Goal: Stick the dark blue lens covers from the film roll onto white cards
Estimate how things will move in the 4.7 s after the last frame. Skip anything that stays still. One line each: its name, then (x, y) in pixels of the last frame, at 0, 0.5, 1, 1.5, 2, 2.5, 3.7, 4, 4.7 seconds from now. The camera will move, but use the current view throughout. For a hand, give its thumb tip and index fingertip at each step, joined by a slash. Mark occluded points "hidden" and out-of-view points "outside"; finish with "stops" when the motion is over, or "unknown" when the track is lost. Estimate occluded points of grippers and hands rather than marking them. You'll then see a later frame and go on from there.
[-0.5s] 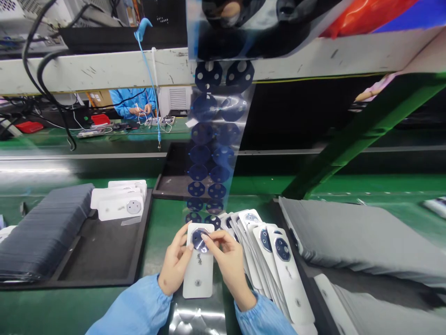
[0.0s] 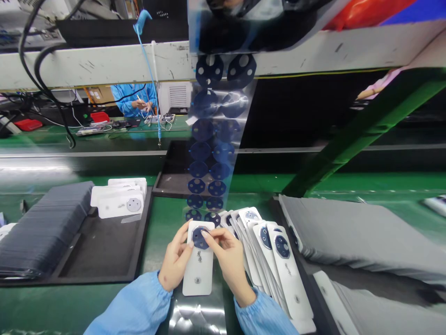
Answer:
left hand: (196, 241)/(192, 220) (196, 241)/(193, 220) (196, 241)/(193, 221) (195, 241)/(193, 220) (196, 240)/(193, 219) (195, 241)/(192, 223) (196, 239)/(180, 229) (197, 242)/(190, 230) (199, 242)/(196, 232)
right hand: (204, 234)/(207, 238) (205, 233)/(207, 238) (204, 232)/(207, 237) (204, 233)/(207, 238) (204, 233)/(207, 238) (204, 233)/(206, 238) (200, 236)/(198, 224) (196, 239)/(200, 228) (203, 233)/(202, 236)

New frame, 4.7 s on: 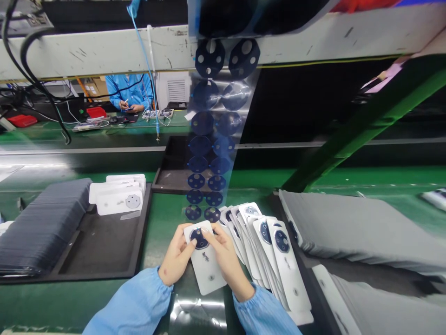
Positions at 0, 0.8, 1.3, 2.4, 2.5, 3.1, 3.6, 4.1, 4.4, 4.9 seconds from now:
white card: (206, 258) (199, 259) (196, 262) (194, 262) (193, 262) (275, 263) (288, 262) stops
white card: (119, 203) (119, 203) (119, 203) (119, 203) (119, 203) (119, 203) (119, 203) (117, 203) (115, 199) (159, 229)
dark blue lens cover: (199, 238) (192, 239) (188, 241) (186, 238) (184, 239) (262, 233) (283, 239) stops
clear film strip of lens covers: (213, 149) (213, 149) (213, 149) (213, 149) (213, 149) (213, 149) (213, 149) (213, 149) (204, 170) (210, 167)
left hand: (198, 238)/(196, 229) (191, 230)/(185, 232) (195, 235)/(182, 233) (183, 229)/(177, 232) (182, 228)/(176, 232) (180, 229)/(181, 219) (148, 215)/(146, 206) (122, 212)/(119, 195) (117, 200)/(114, 194) (160, 221)/(169, 215)
right hand: (203, 230)/(201, 232) (194, 238)/(192, 234) (190, 242)/(188, 234) (183, 252)/(184, 226) (185, 255)/(184, 226) (250, 252)/(264, 230) (260, 252)/(267, 229) (210, 230)/(225, 203) (211, 236)/(214, 209) (206, 241)/(203, 234)

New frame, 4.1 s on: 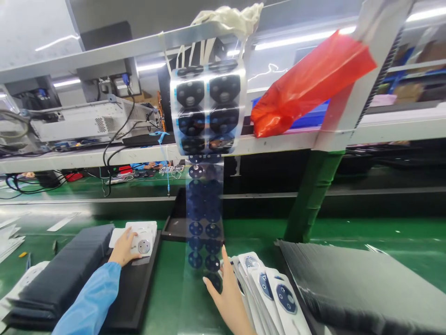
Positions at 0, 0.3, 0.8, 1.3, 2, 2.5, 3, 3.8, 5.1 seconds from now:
white card: (134, 246) (133, 241) (168, 273) (185, 286) (182, 283) (171, 273) (206, 309) stops
dark blue lens cover: (213, 282) (214, 285) (208, 282) (205, 290) (199, 309) (208, 294) (209, 285) stops
clear film strip of lens covers: (205, 218) (205, 217) (206, 214) (204, 212) (200, 204) stops
left hand: (138, 253)/(138, 236) (137, 240)/(135, 235) (169, 259)/(176, 255) (188, 263)/(184, 273) (183, 263)/(181, 269) (164, 258)/(150, 247) (198, 282)/(197, 261) (202, 285)/(199, 263) (203, 287)/(195, 270)
right hand: (211, 274)/(223, 248) (212, 282)/(215, 254) (205, 280)/(204, 276) (210, 283)/(204, 287) (198, 302)/(202, 306) (204, 282)/(212, 274) (207, 279)/(215, 273) (208, 279)/(215, 271) (205, 283)/(212, 265)

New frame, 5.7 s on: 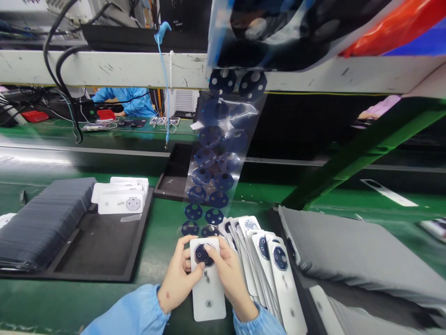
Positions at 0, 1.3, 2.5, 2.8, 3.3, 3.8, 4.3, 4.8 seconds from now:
white card: (208, 278) (206, 272) (205, 280) (207, 281) (203, 263) (287, 289) (288, 283) (288, 283)
dark blue lens cover: (205, 255) (199, 248) (201, 252) (205, 257) (199, 245) (277, 255) (281, 258) (281, 258)
left hand: (209, 261)/(195, 240) (201, 256)/(191, 237) (200, 251)/(195, 240) (203, 255)/(201, 243) (199, 254)/(194, 235) (197, 261)/(204, 243) (137, 214)/(140, 203) (122, 205)/(118, 198)
right hand: (206, 243)/(204, 245) (205, 258)/(199, 241) (205, 247)/(201, 244) (205, 246)/(207, 250) (198, 271)/(210, 239) (271, 268)/(279, 249) (248, 265)/(258, 238) (225, 264)/(235, 234)

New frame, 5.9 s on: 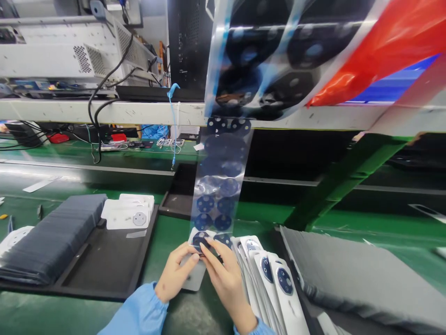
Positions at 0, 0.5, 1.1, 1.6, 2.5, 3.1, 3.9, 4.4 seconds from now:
white card: (196, 261) (192, 260) (179, 251) (207, 275) (206, 276) (208, 277) (212, 284) (213, 290)
dark blue lens cover: (201, 241) (196, 263) (222, 260) (209, 257) (209, 258) (207, 260) (206, 262) (210, 269)
left hand: (198, 252)/(202, 260) (193, 245)/(200, 253) (171, 241)/(159, 223) (203, 257)/(199, 239) (204, 260)/(201, 241) (204, 261)/(201, 250) (206, 261)/(205, 258) (209, 267)/(211, 263)
right hand: (209, 255)/(203, 245) (204, 275)/(191, 271) (221, 262)/(227, 256) (215, 257)/(219, 253) (214, 257)/(218, 255) (209, 261)/(214, 253) (215, 254)/(215, 254) (208, 258)/(208, 260)

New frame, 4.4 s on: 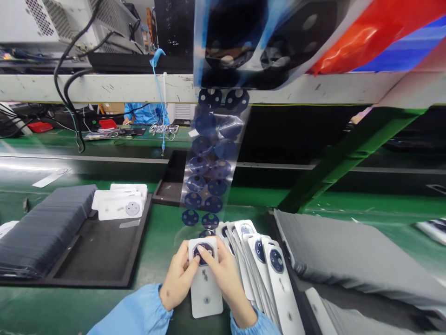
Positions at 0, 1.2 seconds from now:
white card: (206, 276) (192, 267)
dark blue lens cover: (203, 254) (194, 250)
left hand: (202, 254)/(204, 249) (188, 248)/(193, 243)
right hand: (200, 245)/(201, 246) (184, 272)/(201, 243)

